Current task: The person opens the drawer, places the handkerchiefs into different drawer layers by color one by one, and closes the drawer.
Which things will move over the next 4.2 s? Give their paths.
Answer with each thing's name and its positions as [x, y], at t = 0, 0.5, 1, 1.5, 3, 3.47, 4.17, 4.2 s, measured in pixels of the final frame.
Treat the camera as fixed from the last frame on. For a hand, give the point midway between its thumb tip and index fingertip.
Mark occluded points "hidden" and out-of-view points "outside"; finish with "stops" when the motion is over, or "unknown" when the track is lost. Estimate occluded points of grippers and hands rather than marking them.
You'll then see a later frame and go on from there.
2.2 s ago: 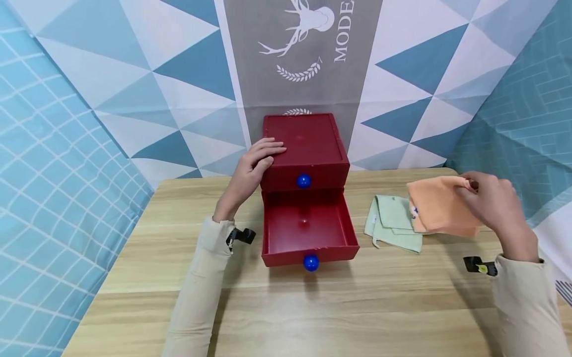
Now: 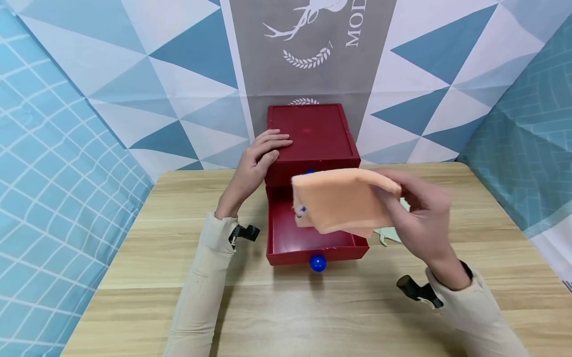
orange handkerchief: [343, 201] [311, 212] [301, 223] [304, 226] [306, 220] stops
right hand: [372, 182] [328, 195] [312, 208] [312, 214] [301, 304] [293, 272] [291, 258] [291, 258]

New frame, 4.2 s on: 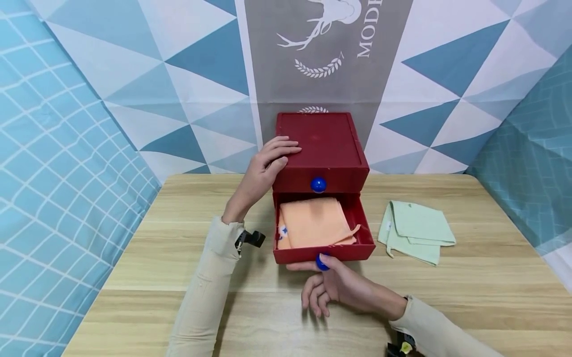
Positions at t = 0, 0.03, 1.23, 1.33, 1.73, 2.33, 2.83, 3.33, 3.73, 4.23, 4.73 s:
red drawer with blue knob: [321, 231] [321, 231] [318, 212] [318, 211] [317, 209] [316, 203] stops
right hand: [298, 265] [298, 265] [295, 229] [295, 226] [295, 218] [299, 211] [299, 210] [307, 232] [307, 236] [303, 229] [307, 234]

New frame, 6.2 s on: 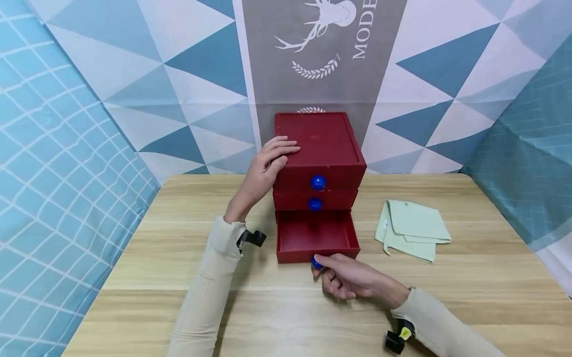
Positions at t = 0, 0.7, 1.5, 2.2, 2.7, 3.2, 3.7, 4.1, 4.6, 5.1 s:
light green handkerchief: [412, 227] [412, 227] [412, 227] [412, 227] [398, 231] [393, 236] [393, 236] [395, 230] [405, 219] [398, 222]
right hand: [311, 270] [313, 289] [353, 270] [398, 226] [400, 216] [398, 215] [413, 225] [416, 211] [418, 202] [414, 206]

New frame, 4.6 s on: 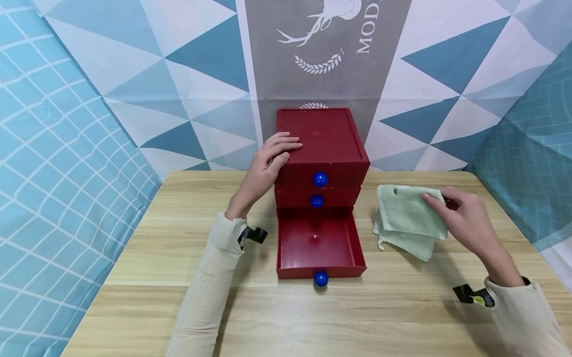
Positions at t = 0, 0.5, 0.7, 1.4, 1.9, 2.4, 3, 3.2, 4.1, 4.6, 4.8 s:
light green handkerchief: [409, 218] [402, 221] [394, 225] [344, 224] [315, 234] [319, 230] [320, 234] [320, 234] [321, 233] stops
right hand: [422, 200] [419, 205] [413, 209] [361, 211] [330, 218] [329, 215] [323, 219] [324, 221] [343, 216] [335, 259] [328, 283]

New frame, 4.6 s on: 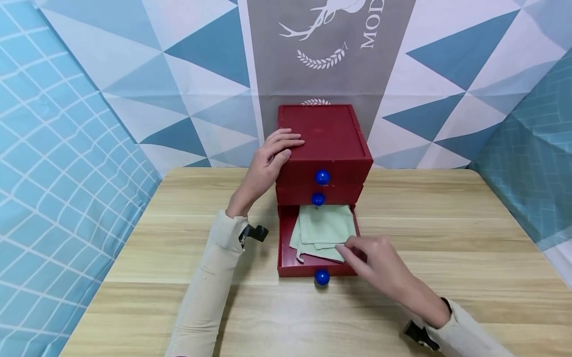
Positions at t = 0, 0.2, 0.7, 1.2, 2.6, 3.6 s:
red drawer with blue knob: [320, 244] [320, 244] [321, 244] [320, 243] [318, 232] hidden
right hand: [337, 258] [330, 283] [313, 303] [314, 288] [314, 261] unknown

